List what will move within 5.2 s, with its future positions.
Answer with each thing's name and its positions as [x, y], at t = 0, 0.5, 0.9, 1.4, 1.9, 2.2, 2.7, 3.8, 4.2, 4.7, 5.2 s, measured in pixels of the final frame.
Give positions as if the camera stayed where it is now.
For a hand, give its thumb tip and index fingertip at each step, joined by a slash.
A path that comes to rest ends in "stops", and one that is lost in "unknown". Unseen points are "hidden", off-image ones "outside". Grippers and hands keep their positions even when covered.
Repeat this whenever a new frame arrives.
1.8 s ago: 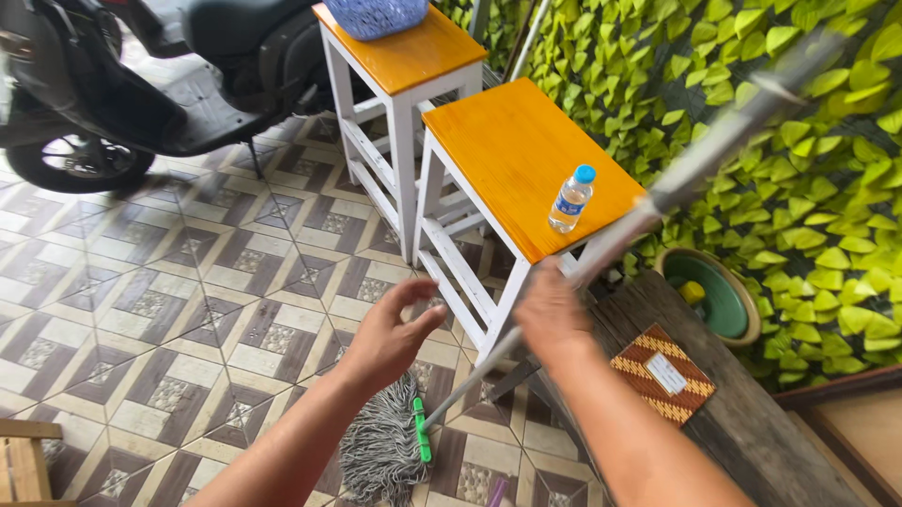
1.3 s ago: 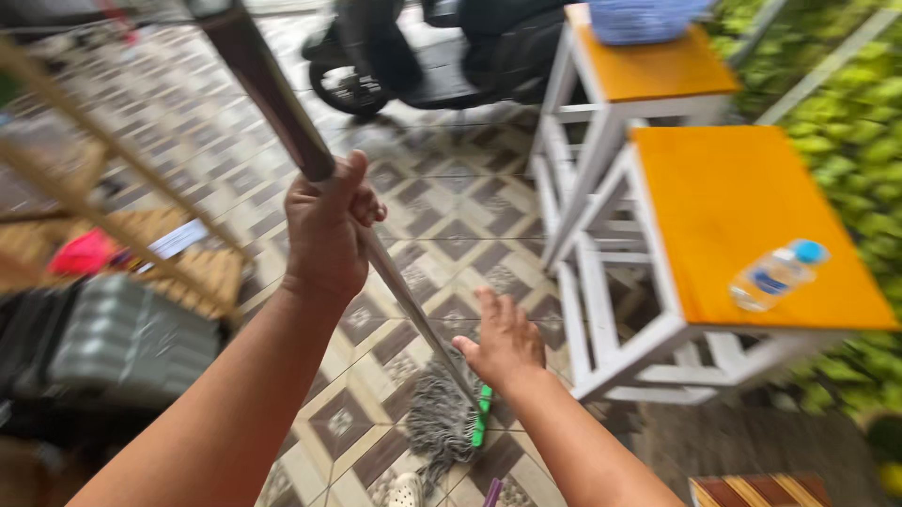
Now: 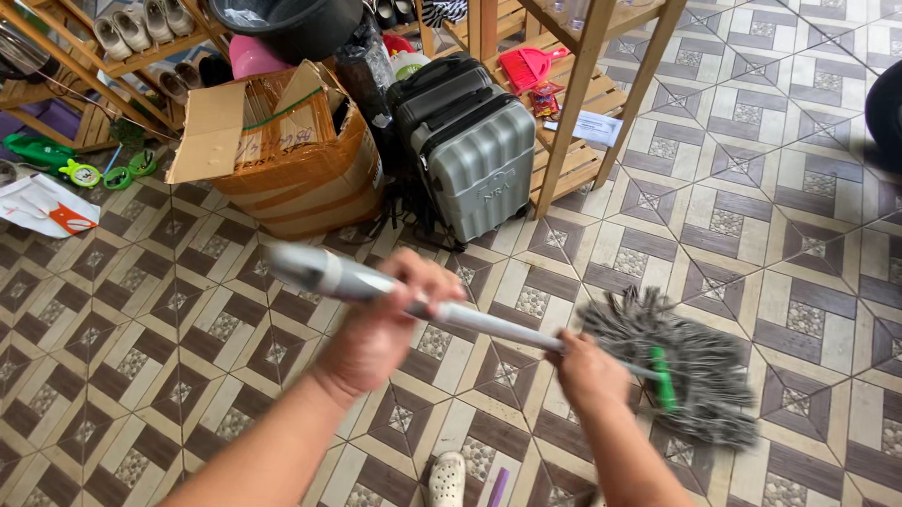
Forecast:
gray string mop with silver handle: [528, 335] [868, 366] [741, 332] [748, 394] outside [853, 324] [649, 295] [696, 292] [797, 344] [900, 382] [611, 351]
left hand: [410, 295]/[411, 300] [837, 385]/[816, 369] [657, 337]/[669, 332] [636, 408]/[647, 408] outside [793, 326]/[801, 321] [532, 333]/[547, 341] [543, 239]/[564, 270] [679, 302]/[690, 313] [818, 324]/[818, 352] [341, 266]/[398, 305]
right hand: [549, 354]/[559, 344] [799, 383]/[792, 366] [653, 343]/[652, 333] [684, 398]/[692, 382] [879, 391]/[879, 380] [764, 341]/[771, 331] [587, 317]/[595, 306] [615, 305]/[622, 290] [721, 354]/[731, 346] [788, 383]/[799, 371] [549, 347]/[559, 335]

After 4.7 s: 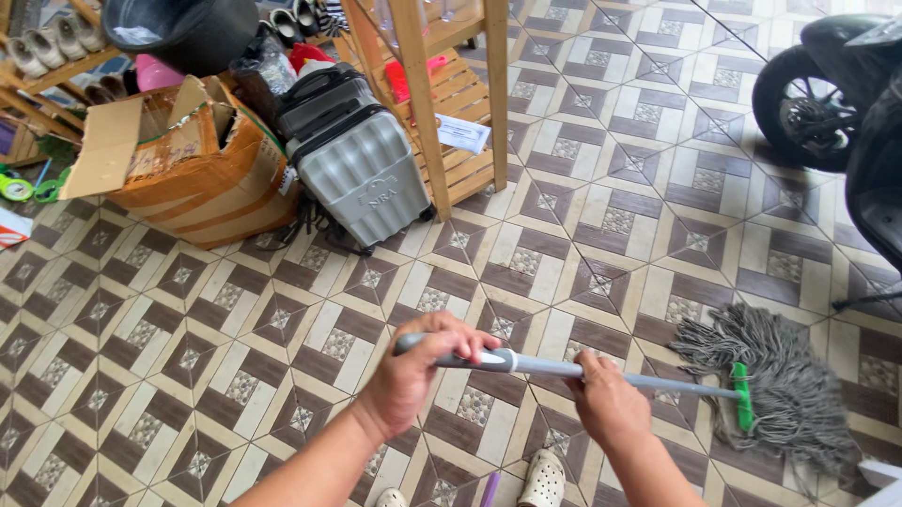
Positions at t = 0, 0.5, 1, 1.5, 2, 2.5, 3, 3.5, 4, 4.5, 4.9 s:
gray string mop with silver handle: [599, 375] [322, 360] [450, 410] [608, 449] [472, 444] [298, 428] [557, 474] [292, 449] [569, 492] [412, 398] [165, 392]
left hand: [450, 332]/[462, 356] outside/[3, 338] [223, 388]/[253, 424] [432, 473]/[446, 501] [241, 456]/[269, 484] outside [396, 471]/[419, 480] outside [380, 504]/outside [164, 474]/[175, 474] outside
right hand: [567, 376]/[581, 365] [330, 354]/[346, 343] [457, 393]/[471, 380] [571, 428]/[590, 413] [465, 423]/[487, 413] [295, 405]/[327, 389] [555, 446]/[569, 434] [300, 416]/[328, 401] [550, 468]/[566, 454] [418, 391]/[429, 378] [213, 392]/[222, 376]

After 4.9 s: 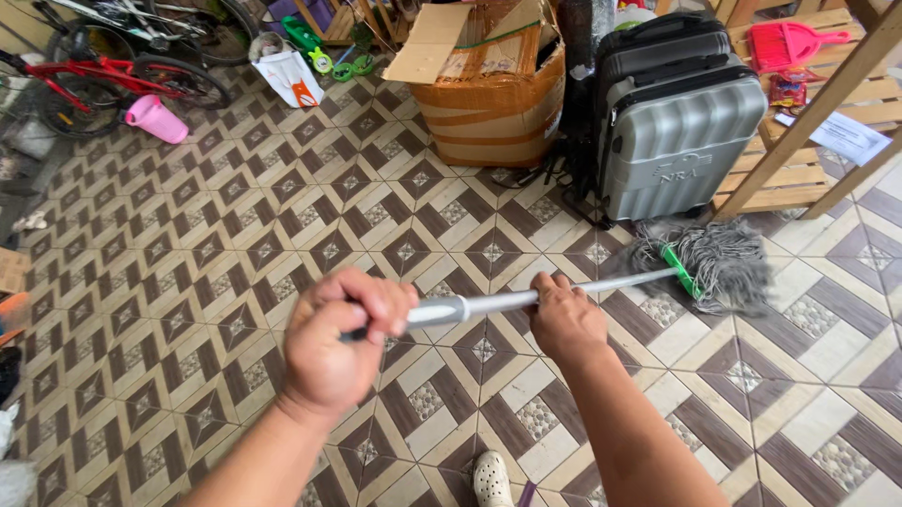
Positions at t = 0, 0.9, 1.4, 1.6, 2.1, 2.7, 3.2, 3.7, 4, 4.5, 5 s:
gray string mop with silver handle: [557, 293] [513, 290] [691, 407] [778, 459] outside outside outside [644, 314] [568, 261] [646, 246] [727, 208]
small water bottle with blue cap: hidden hidden hidden hidden hidden hidden outside outside [828, 366] outside outside
left hand: [360, 313]/[375, 314] [301, 225]/[311, 226] [533, 250]/[545, 267] [603, 205]/[609, 226] outside unknown
right hand: [530, 304]/[538, 293] [493, 298]/[513, 295] [646, 381]/[669, 378] [721, 454]/[768, 441] outside outside outside [840, 468]/outside [797, 339]/[844, 390] outside outside

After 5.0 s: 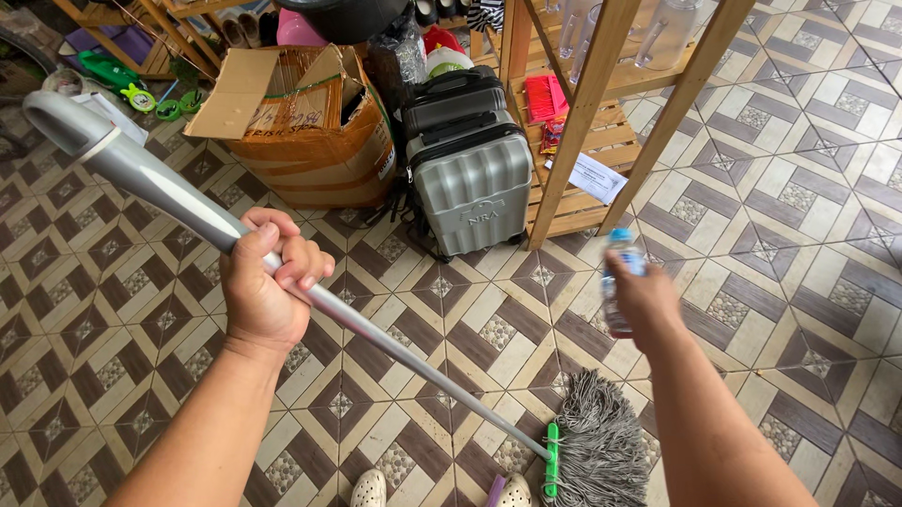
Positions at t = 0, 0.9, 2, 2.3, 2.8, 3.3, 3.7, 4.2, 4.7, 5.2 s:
gray string mop with silver handle: [366, 331] [353, 326] outside outside outside outside outside [374, 389] [397, 322] [321, 310]
small water bottle with blue cap: [623, 279] [608, 278] outside outside outside outside hidden hidden hidden hidden
left hand: [268, 226]/[284, 233] [262, 228]/[276, 235] outside outside outside outside outside [66, 444]/[168, 424] [169, 311]/[180, 327] [21, 330]/[39, 345]
right hand: [608, 251]/[623, 274] [598, 253]/[608, 274] outside outside outside outside [427, 473]/[477, 455] [439, 373]/[452, 360] [422, 339]/[433, 329] [352, 330]/[363, 317]

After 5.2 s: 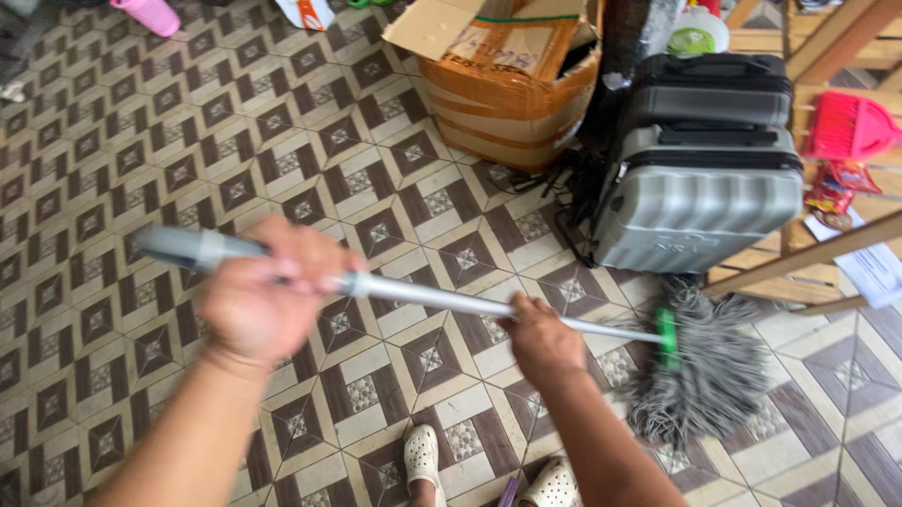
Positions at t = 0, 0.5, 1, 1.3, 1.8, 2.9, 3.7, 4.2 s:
gray string mop with silver handle: [507, 310] [614, 356] [506, 312] [680, 418] [475, 312] [568, 354] [608, 340] [670, 438]
left hand: [273, 260]/[282, 280] [467, 347]/[469, 351] [290, 246]/[293, 268] [534, 399]/[533, 396] [168, 249]/[201, 282] [384, 286]/[384, 301] [416, 270]/[429, 295] [540, 399]/[538, 395]
right hand: [504, 320]/[515, 308] [611, 365]/[620, 361] [506, 324]/[520, 320] [661, 421]/[672, 414] [473, 317]/[491, 307] [553, 354]/[568, 352] [577, 340]/[592, 331] [657, 442]/[668, 431]

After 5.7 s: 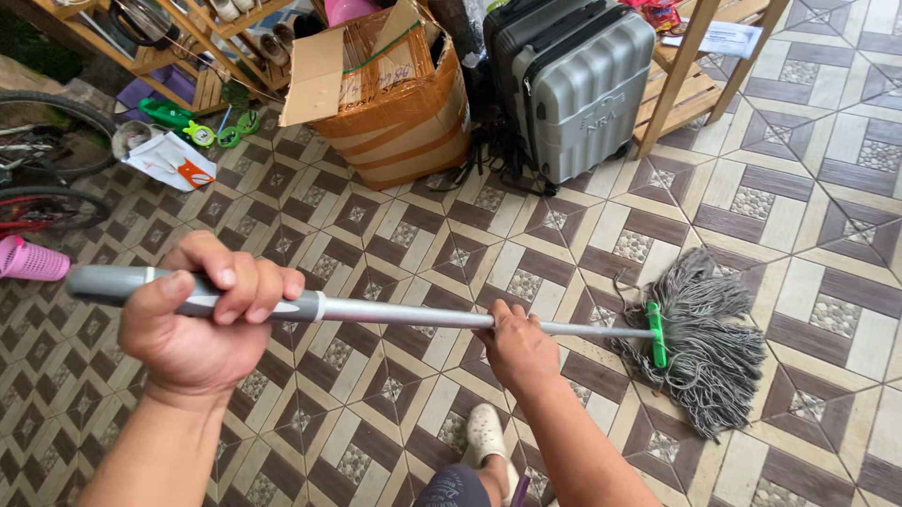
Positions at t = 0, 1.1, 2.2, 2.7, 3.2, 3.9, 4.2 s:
gray string mop with silver handle: [486, 321] [341, 271] [342, 376] [372, 458] [184, 273] [336, 359] [293, 262]
left hand: [169, 275]/[219, 289] [73, 263]/[109, 266] [95, 288]/[122, 291] [141, 374]/[161, 376] outside [126, 238]/[174, 263] outside/[58, 260]
right hand: [477, 329]/[497, 319] [385, 287]/[399, 279] [384, 368]/[408, 363] [429, 442]/[446, 435] [263, 278]/[276, 274] [410, 377]/[422, 373] [374, 275]/[385, 274]

